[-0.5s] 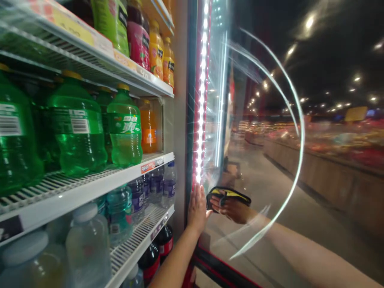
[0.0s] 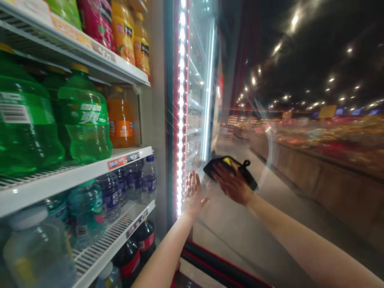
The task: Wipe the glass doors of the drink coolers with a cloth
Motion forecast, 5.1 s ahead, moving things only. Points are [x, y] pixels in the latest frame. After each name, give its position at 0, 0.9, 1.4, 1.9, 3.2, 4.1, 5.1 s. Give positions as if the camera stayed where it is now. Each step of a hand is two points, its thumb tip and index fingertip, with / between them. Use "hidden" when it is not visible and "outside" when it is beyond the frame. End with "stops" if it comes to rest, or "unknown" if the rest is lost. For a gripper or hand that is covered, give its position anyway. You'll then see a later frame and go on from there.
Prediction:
black and yellow cloth: [230, 172] [291, 204] [328, 224] outside [367, 209] [333, 175] [201, 196]
left hand: [207, 195]/[197, 176] [246, 206]/[244, 181] [274, 207]/[283, 183] [307, 213]/[330, 193] [282, 219]/[294, 208] [255, 194]/[255, 176] [193, 219]/[184, 207]
right hand: [224, 185]/[212, 177] [287, 211]/[270, 206] [318, 228]/[302, 218] [363, 214]/outside [352, 203]/[376, 200] [313, 168]/[327, 157] [193, 203]/[183, 196]

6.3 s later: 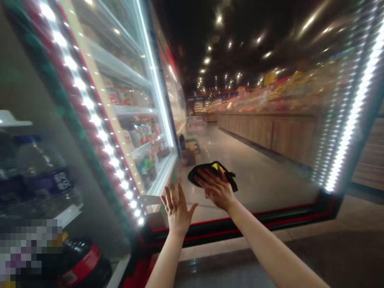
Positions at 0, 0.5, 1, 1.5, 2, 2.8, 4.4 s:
black and yellow cloth: [212, 175] [288, 168] [313, 159] [305, 190] [233, 192] [161, 176] [204, 225]
left hand: [195, 200]/[180, 185] [222, 191]/[217, 175] [243, 189]/[245, 175] [235, 197]/[239, 182] [207, 205]/[206, 188] [149, 223]/[145, 204] [157, 239]/[154, 222]
right hand: [205, 187]/[193, 179] [276, 166]/[280, 151] [301, 158]/[312, 147] [295, 185]/[308, 181] [223, 204]/[216, 194] [149, 188]/[134, 192] [209, 230]/[193, 235]

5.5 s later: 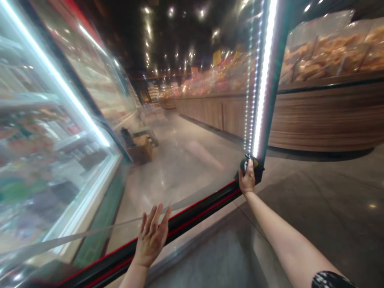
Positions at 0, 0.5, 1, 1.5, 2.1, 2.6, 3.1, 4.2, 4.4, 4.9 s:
black and yellow cloth: [251, 169] [220, 181] [132, 232] [69, 284] [182, 214] [196, 221] hidden [229, 194] [255, 183] [246, 168]
left hand: [166, 222]/[171, 212] [144, 230]/[143, 219] outside/[29, 283] outside [128, 250]/[130, 233] [108, 265]/[116, 246] outside [197, 223]/[199, 209] [213, 213]/[214, 198] [224, 189]/[227, 175]
right hand: [238, 172]/[242, 162] [206, 186]/[213, 173] [122, 249]/[98, 247] outside [183, 228]/[170, 237] [194, 234]/[179, 242] unknown

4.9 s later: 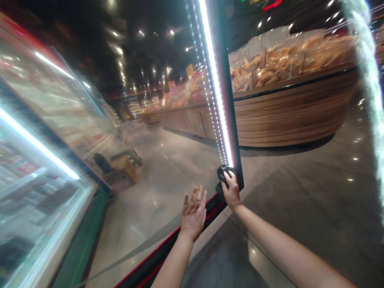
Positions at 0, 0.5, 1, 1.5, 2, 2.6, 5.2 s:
black and yellow cloth: [226, 179] [217, 128] [224, 94] outside [216, 64] [207, 12] hidden
left hand: [206, 209]/[206, 192] [203, 160]/[207, 143] [201, 109]/[202, 80] [175, 18]/outside [183, 44]/outside [170, 0]/outside unknown
right hand: [226, 182]/[223, 172] [217, 137]/[205, 130] [209, 102]/[201, 90] outside [202, 76]/[193, 57] [186, 29]/[180, 10] unknown

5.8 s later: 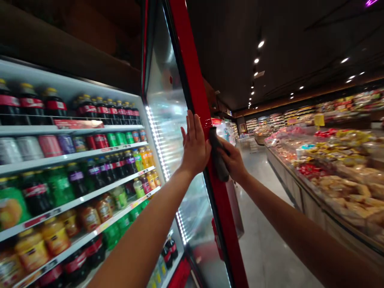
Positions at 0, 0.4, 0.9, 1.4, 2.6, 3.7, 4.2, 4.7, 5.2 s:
black and yellow cloth: [218, 155] [197, 177] [120, 191] [20, 188] [58, 160] [148, 149] [154, 143] [162, 133] [166, 130]
red-framed glass cooler door: [189, 188] [180, 201] [135, 214] [105, 215] [83, 168] stops
left hand: [206, 140]/[196, 115] [185, 153]/[190, 132] [95, 170]/[106, 150] outside [54, 190]/[48, 178] [147, 159]/[146, 154] [155, 154]/[154, 152] [162, 142]/[159, 137] [163, 141]/[161, 135]
right hand: [219, 148]/[213, 137] [186, 160]/[180, 150] [111, 169]/[108, 157] [7, 184]/outside [36, 166]/[19, 161] [145, 151]/[140, 148] [152, 146]/[147, 145] [157, 135]/[154, 131] [161, 130]/[159, 126]

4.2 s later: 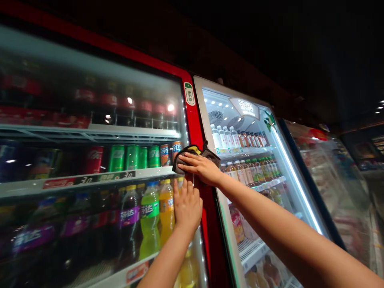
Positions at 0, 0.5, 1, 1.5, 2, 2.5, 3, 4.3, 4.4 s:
black and yellow cloth: [195, 162] [218, 139] [229, 134] [236, 137] [244, 136] [251, 135] [253, 131] [267, 136] [270, 133]
left hand: [197, 195]/[196, 189] [217, 162]/[212, 149] [221, 158]/[217, 145] [230, 162]/[225, 151] [230, 164]/[229, 151] [242, 165]/[241, 152] [256, 160]/[255, 149] [263, 153]/[265, 143] [263, 152]/[265, 143]
right hand: [190, 171]/[177, 166] [208, 143]/[202, 135] [218, 133]/[213, 126] [227, 135]/[223, 128] [233, 134]/[233, 125] [242, 135]/[240, 127] [247, 129]/[244, 123] [264, 136]/[258, 131] [265, 131]/[261, 126]

